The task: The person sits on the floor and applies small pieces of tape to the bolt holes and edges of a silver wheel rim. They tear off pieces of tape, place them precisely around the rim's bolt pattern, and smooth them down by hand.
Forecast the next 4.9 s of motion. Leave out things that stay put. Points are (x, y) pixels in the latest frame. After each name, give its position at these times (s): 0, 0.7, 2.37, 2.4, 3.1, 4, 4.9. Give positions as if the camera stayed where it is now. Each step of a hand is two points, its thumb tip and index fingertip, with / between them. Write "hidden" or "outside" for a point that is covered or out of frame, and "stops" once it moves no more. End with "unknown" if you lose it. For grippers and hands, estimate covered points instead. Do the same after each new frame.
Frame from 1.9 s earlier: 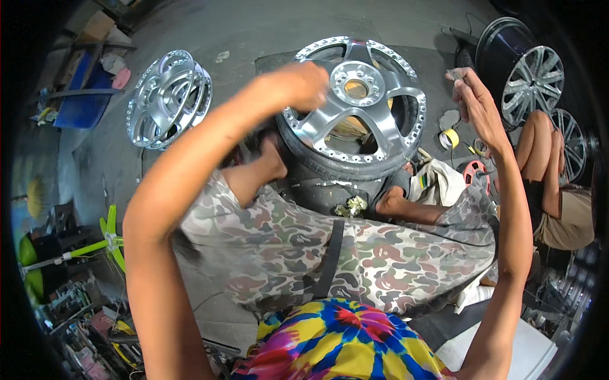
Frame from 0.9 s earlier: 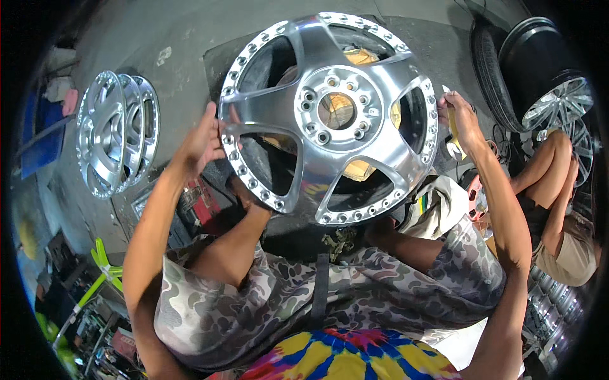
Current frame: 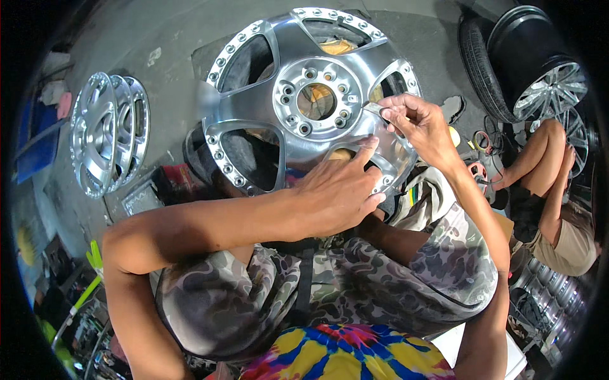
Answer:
small blade with yellow taped handle: (377, 110) (375, 113) (372, 131) (372, 133) (348, 159) (313, 156) (308, 181)
left hand: (376, 197)/(364, 180) (383, 185)/(368, 166) (368, 200)/(354, 184) (366, 202)/(351, 185) (336, 218)/(323, 195) (299, 220)/(288, 199) (287, 151)/(288, 155)
right hand: (387, 112)/(381, 106) (383, 115)/(374, 107) (377, 145)/(366, 129) (374, 146)/(364, 130) (347, 159)/(345, 140) (312, 163)/(318, 140) (306, 184)/(306, 161)

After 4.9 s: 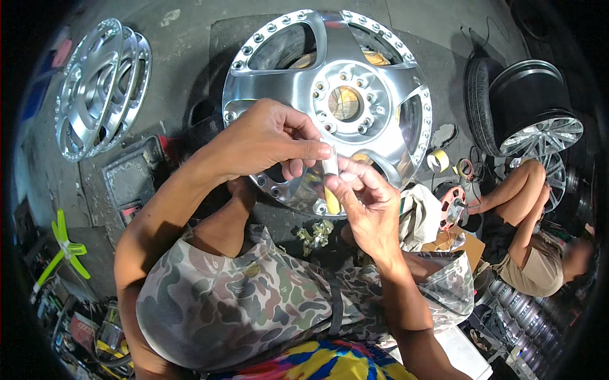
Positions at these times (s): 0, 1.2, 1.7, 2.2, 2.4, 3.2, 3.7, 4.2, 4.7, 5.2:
silver five-spoke wheel rim face: (329, 107) (324, 114) (325, 114) (325, 114) (325, 114) (325, 114) (325, 114) (325, 114) (321, 115) (319, 117)
small blade with yellow taped handle: (331, 180) (398, 169) (365, 175) (337, 175) (348, 175) (312, 157) (317, 153) (366, 204) (414, 172) (362, 186)
left hand: (326, 147)/(319, 150) (299, 161)/(276, 159) (343, 225)/(326, 212) (327, 216)/(308, 199) (331, 223)/(312, 207) (298, 206)/(270, 189) (303, 155)/(280, 152) (292, 53)/(280, 71) (293, 111)/(263, 128) (328, 206)/(302, 203)
right hand: (330, 184)/(332, 160) (401, 164)/(395, 165) (361, 179)/(367, 157) (337, 171)/(342, 149) (344, 175)/(351, 156) (311, 151)/(322, 136) (314, 151)/(326, 132) (372, 200)/(367, 193) (422, 166)/(407, 160) (360, 181)/(365, 166)

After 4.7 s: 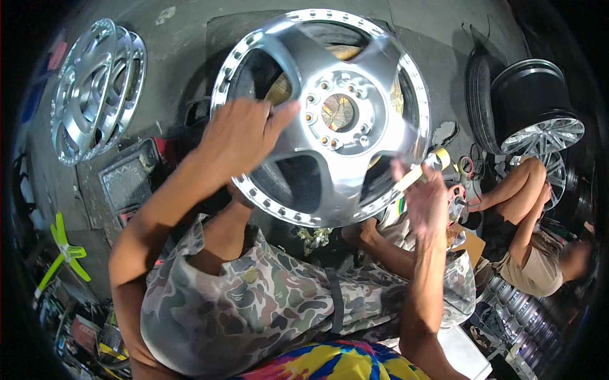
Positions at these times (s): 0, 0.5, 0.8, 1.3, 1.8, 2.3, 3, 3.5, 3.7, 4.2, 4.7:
small blade with yellow taped handle: (417, 173) (365, 188) (356, 186) (335, 182) (318, 175) (303, 155) (370, 211) (412, 181) (420, 160) (360, 185) (346, 184)
left hand: (296, 111)/(264, 129) (332, 211)/(305, 207) (333, 233)/(317, 221) (322, 224)/(301, 215) (309, 221)/(281, 210) (295, 194)/(268, 183) (298, 66)/(270, 74) (287, 110)/(247, 132) (285, 129)/(254, 155) (321, 198)/(291, 196) (324, 229)/(300, 223)
right hand: (426, 168)/(411, 161) (363, 183)/(368, 167) (354, 181)/(358, 162) (334, 176)/(340, 156) (318, 168)/(326, 149) (304, 149)/(316, 133) (379, 202)/(371, 197) (420, 170)/(406, 163) (430, 149)/(416, 142) (359, 176)/(362, 163) (342, 177)/(346, 158)

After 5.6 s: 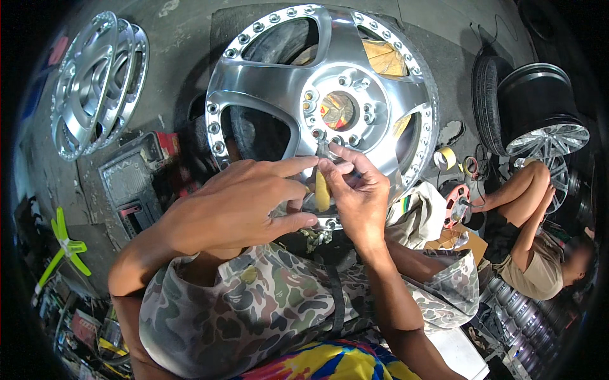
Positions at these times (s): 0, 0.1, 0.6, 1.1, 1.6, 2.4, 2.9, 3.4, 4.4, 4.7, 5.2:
small blade with yellow taped handle: (323, 176) (317, 172) (322, 171) (379, 214) (401, 226) (372, 185) (347, 181) (341, 181) (317, 203) (365, 198) (429, 157)
left hand: (310, 225)/(280, 216) (306, 221)/(277, 211) (298, 168)/(279, 165) (273, 61)/(269, 69) (305, 68)/(268, 80) (332, 196)/(310, 187) (325, 223)/(304, 214) (317, 219)/(297, 204) (310, 176)/(302, 179) (293, 101)/(285, 100) (271, 95)/(282, 54)
right hand: (323, 164)/(328, 148) (318, 161)/(324, 144) (322, 162)/(326, 142) (392, 203)/(387, 200) (415, 207)/(402, 200) (373, 173)/(375, 162) (346, 167)/(349, 152) (341, 169)/(347, 153) (317, 192)/(321, 169) (376, 190)/(374, 188) (444, 140)/(430, 135)

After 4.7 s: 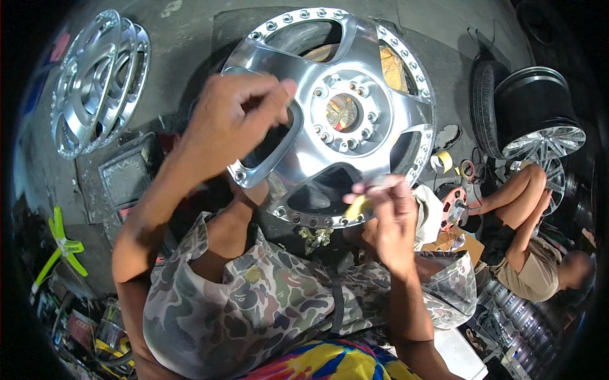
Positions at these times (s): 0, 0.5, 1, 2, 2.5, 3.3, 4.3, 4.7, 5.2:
silver five-spoke wheel rim face: (327, 115) (325, 115) (324, 113) (324, 113) (324, 113) (326, 112) (335, 92) stops
small blade with yellow taped handle: (363, 199) (425, 159) (424, 135) (361, 182) (326, 173) (365, 223) (366, 110) (365, 102) (344, 103)
left hand: (292, 104)/(284, 103) (270, 98)/(281, 58) (285, 148)/(261, 106) (314, 217)/(307, 195) (300, 193)/(295, 177) (201, 109)/(214, 136) (198, 47)/(219, 59) (194, 68)/(219, 85) (276, 148)/(277, 143)
right hand: (373, 191)/(371, 190) (439, 142)/(426, 137) (427, 122)/(420, 124) (356, 171)/(362, 156) (325, 156)/(332, 141) (368, 220)/(369, 219) (380, 116)/(359, 102) (374, 110)/(372, 106) (347, 105)/(346, 95)

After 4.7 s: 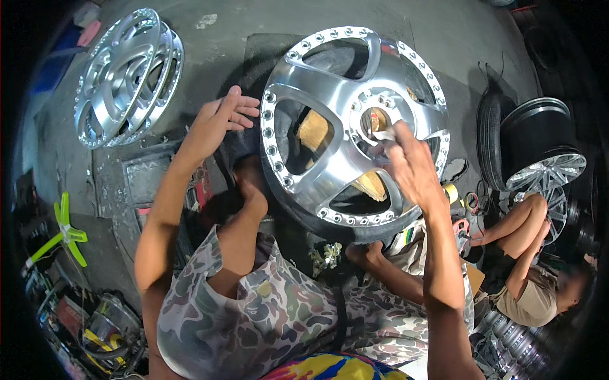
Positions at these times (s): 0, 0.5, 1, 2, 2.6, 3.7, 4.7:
small blade with yellow taped handle: (384, 138) (367, 137) (361, 121) (363, 135) (359, 147) (322, 219) (312, 198)
left hand: (236, 86)/(253, 105) (307, 171)/(306, 167) (314, 192)/(307, 187) (303, 182)/(300, 177) (286, 159)/(285, 152) (295, 214)/(292, 209) (272, 166)/(270, 165)
right hand: (392, 145)/(390, 142) (369, 139)/(369, 130) (358, 127)/(358, 114) (360, 141)/(360, 127) (356, 152)/(357, 139) (318, 226)/(319, 218) (315, 212)/(315, 193)

